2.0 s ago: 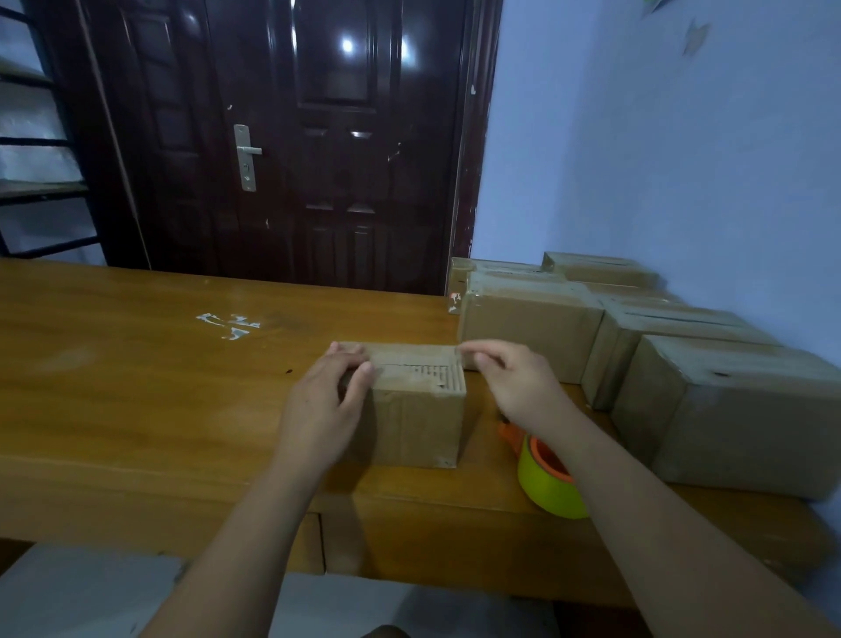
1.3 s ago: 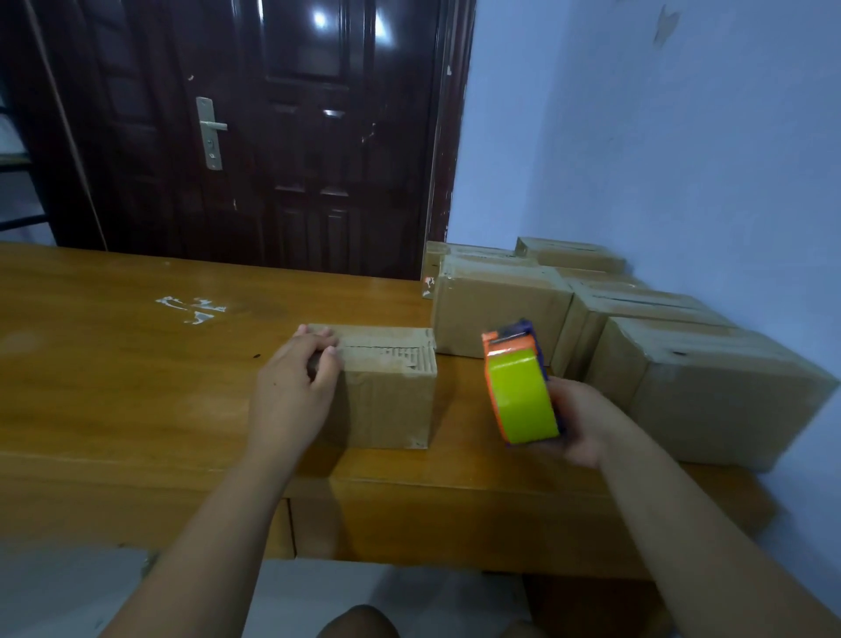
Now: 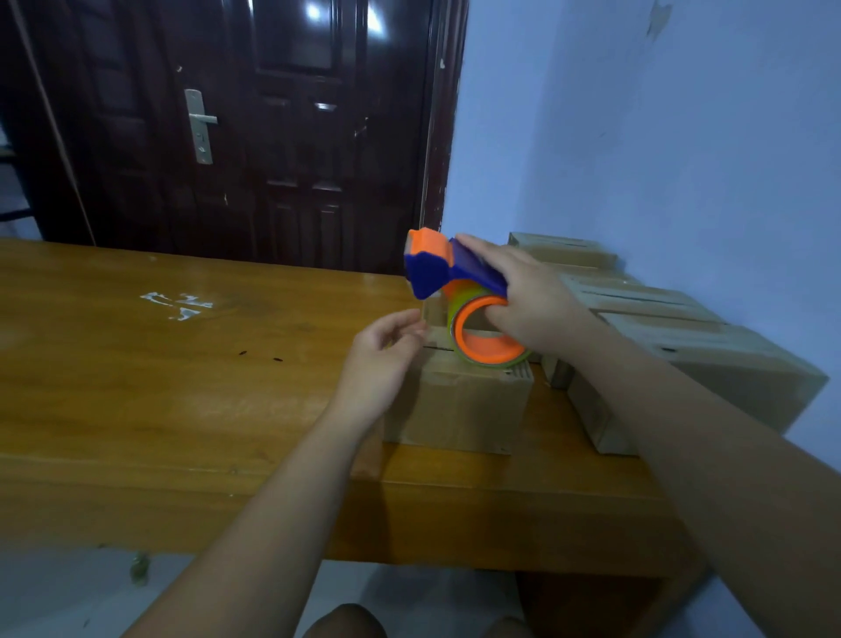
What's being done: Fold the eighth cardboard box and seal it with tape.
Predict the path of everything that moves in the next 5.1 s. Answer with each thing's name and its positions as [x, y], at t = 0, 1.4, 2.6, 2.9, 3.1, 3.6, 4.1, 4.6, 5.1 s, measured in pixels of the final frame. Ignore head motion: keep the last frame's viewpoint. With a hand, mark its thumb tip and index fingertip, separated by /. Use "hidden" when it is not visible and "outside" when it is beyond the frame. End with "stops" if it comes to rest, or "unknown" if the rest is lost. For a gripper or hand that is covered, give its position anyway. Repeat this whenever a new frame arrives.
small cardboard box: [460, 392] [460, 392] [459, 392] [457, 392] [459, 393] [461, 392] [465, 391] [467, 393] [413, 395]
blue and orange tape dispenser with yellow-green roll: [470, 297] [455, 286] [466, 289] [470, 289] [472, 287] [472, 285] [474, 296] [520, 304] [477, 294]
left hand: [426, 327]/[427, 308] [379, 328]/[394, 336] [379, 369]/[370, 345] [415, 346]/[391, 320] [417, 348]/[389, 326] [437, 348]/[414, 313] [438, 351]/[416, 328] [431, 355]/[420, 322] [379, 357]/[354, 335]
right hand: [485, 302]/[458, 224] [447, 290]/[459, 221] [475, 289]/[503, 228] [472, 288]/[502, 232] [474, 287]/[500, 234] [469, 291]/[496, 232] [457, 300]/[445, 234] [502, 301]/[492, 237] [475, 302]/[496, 241]

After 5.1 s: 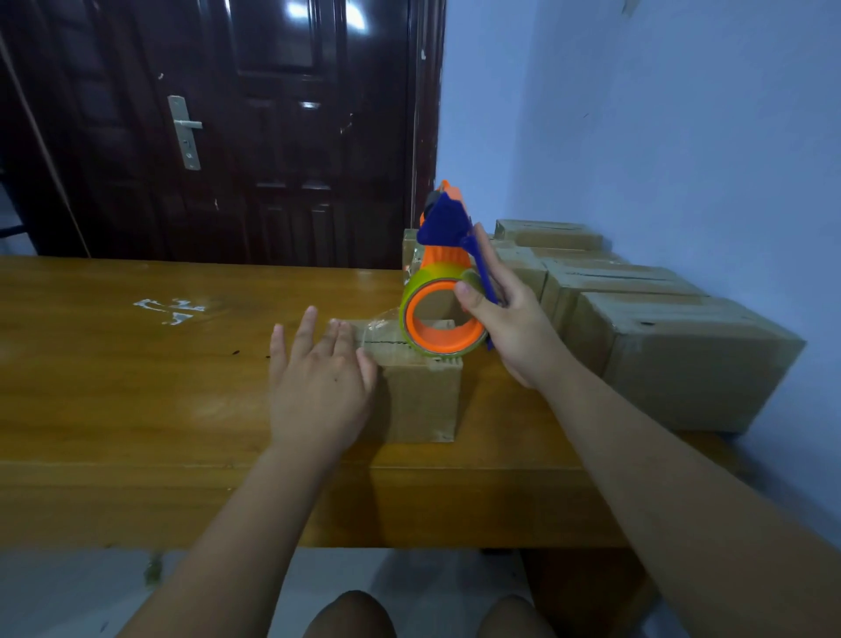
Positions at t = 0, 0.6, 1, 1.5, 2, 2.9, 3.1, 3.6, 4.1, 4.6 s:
small cardboard box: [398, 381] [400, 381] [398, 383] [401, 385] [361, 380] [346, 387] [328, 384] [319, 386] stops
blue and orange tape dispenser with yellow-green roll: [447, 276] [434, 277] [485, 317] [493, 343] [465, 350] [499, 363] [501, 385] [484, 385] [479, 379] [490, 430]
left hand: [363, 346]/[340, 327] [417, 352]/[371, 306] [424, 360]/[381, 311] [428, 364]/[388, 312] [457, 387]/[421, 320] [421, 376]/[408, 320] [400, 379]/[381, 330] [394, 379]/[375, 330] [400, 389]/[389, 361] [408, 390]/[396, 334]
right hand: [451, 286]/[471, 226] [438, 282]/[437, 210] [475, 315]/[458, 256] [490, 340]/[484, 280] [465, 351]/[471, 291] [503, 381]/[504, 305] [501, 401]/[496, 325] [466, 384]/[439, 325] [450, 364]/[425, 340] [491, 407]/[479, 440]

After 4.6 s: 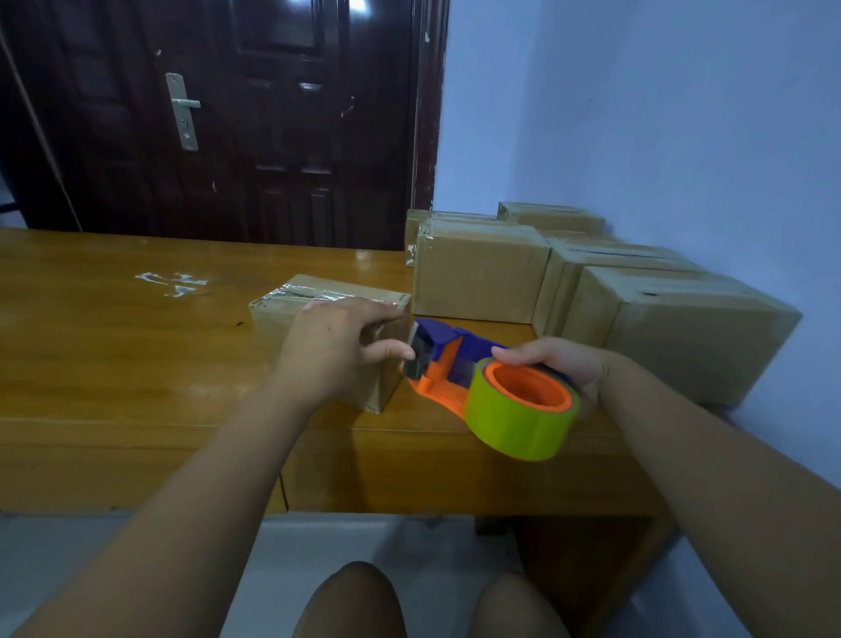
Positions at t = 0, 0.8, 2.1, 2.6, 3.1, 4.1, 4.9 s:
small cardboard box: [330, 342] [331, 343] [417, 351] [417, 351] [417, 351] [417, 351] [412, 343]
blue and orange tape dispenser with yellow-green roll: [497, 388] [511, 371] [518, 280] [496, 291] [487, 314] [500, 329] [489, 343]
left hand: [416, 350]/[403, 300] [410, 343]/[404, 309] [508, 250]/[473, 252] [401, 274]/[428, 280] [347, 273]/[374, 299] [356, 297]/[365, 321] [374, 326]/[374, 347]
right hand: [499, 364]/[485, 400] [534, 368]/[480, 378] [526, 280]/[542, 210] [490, 318]/[510, 208] [493, 348]/[482, 243] [499, 336]/[496, 265] [494, 352]/[494, 286]

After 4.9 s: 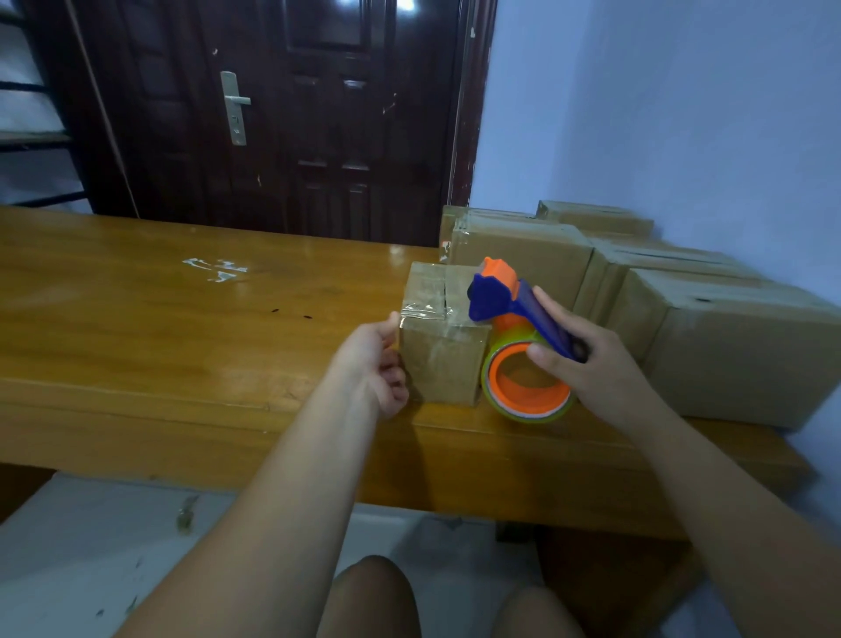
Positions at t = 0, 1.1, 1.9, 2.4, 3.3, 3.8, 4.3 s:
small cardboard box: [443, 337] [386, 335] [395, 334] stops
blue and orange tape dispenser with yellow-green roll: [523, 342] [470, 332] [535, 337] [548, 362] [520, 369] [539, 379] [555, 388]
left hand: [405, 318]/[404, 339] [382, 346]/[394, 310] [371, 342]/[392, 308] [371, 337]/[393, 306] [424, 373]/[401, 327] [447, 373]/[418, 296] [428, 351]/[415, 304]
right hand: [528, 351]/[532, 283] [472, 337]/[482, 268] [535, 361]/[539, 276] [547, 382]/[526, 296] [496, 354]/[468, 334] unknown

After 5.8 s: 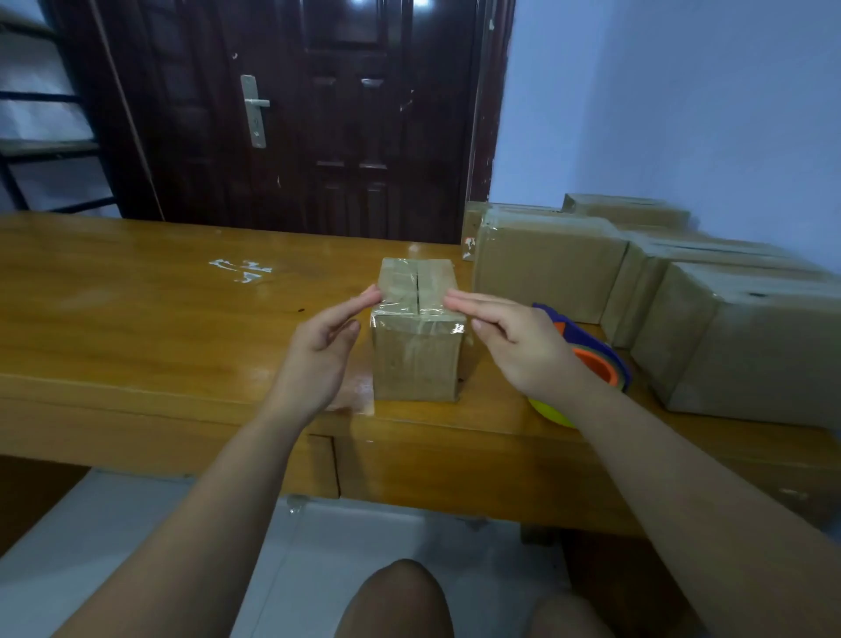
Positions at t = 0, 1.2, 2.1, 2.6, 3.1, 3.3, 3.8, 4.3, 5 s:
small cardboard box: [417, 330] [416, 330] [417, 332] [401, 332] [398, 338] [411, 340] [446, 341] [469, 330] [462, 334]
blue and orange tape dispenser with yellow-green roll: [586, 364] [586, 364] [586, 364] [586, 364] [586, 364] [586, 364] [578, 365] [605, 380] [639, 337]
left hand: [359, 319]/[384, 286] [364, 290]/[391, 298] [405, 329]/[390, 301] [403, 323]/[409, 310] [366, 318]/[359, 284] [386, 322]/[386, 305] [452, 370]/[444, 278] [467, 331]/[472, 295] [528, 297]/[535, 276]
right hand: [477, 319]/[442, 294] [453, 327]/[442, 300] [449, 327]/[446, 300] [464, 309]/[456, 278] [479, 320]/[441, 286] [539, 324]/[534, 253] [597, 374]/[590, 370] [587, 404]/[575, 376] [580, 363]/[639, 300]

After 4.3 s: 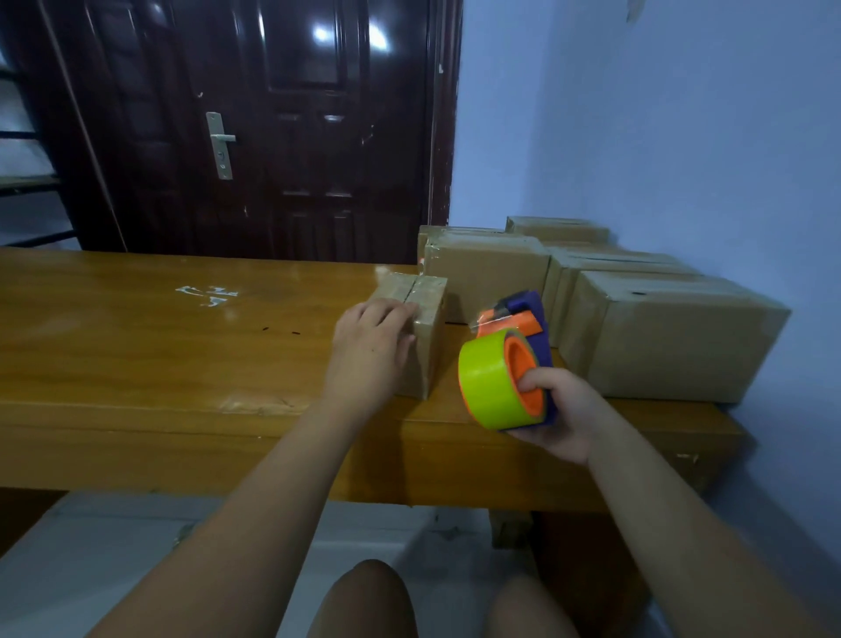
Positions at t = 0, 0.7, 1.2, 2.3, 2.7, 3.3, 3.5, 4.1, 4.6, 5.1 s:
small cardboard box: [410, 334] [396, 333] [396, 333] [396, 333] [396, 333] [396, 333] [389, 327] [373, 329] stops
blue and orange tape dispenser with yellow-green roll: [506, 362] [503, 319] [495, 319] [458, 316] [451, 326] [446, 326] [447, 325] [444, 312] [479, 317] [487, 324]
left hand: [408, 334]/[411, 304] [447, 301]/[454, 284] [409, 293]/[420, 293] [353, 276]/[349, 301] [350, 305]/[353, 320] [345, 352]/[341, 304] [376, 368]/[337, 300] [370, 345]/[379, 312] [368, 336]/[385, 308] [367, 325]/[384, 301]
right hand: [507, 389]/[499, 367] [493, 352]/[528, 298] [476, 347]/[522, 265] [449, 320]/[448, 246] [449, 327]/[446, 264] [449, 328]/[453, 269] [448, 328]/[450, 270] [446, 315]/[452, 250] [488, 333]/[492, 256] [483, 334]/[463, 262]

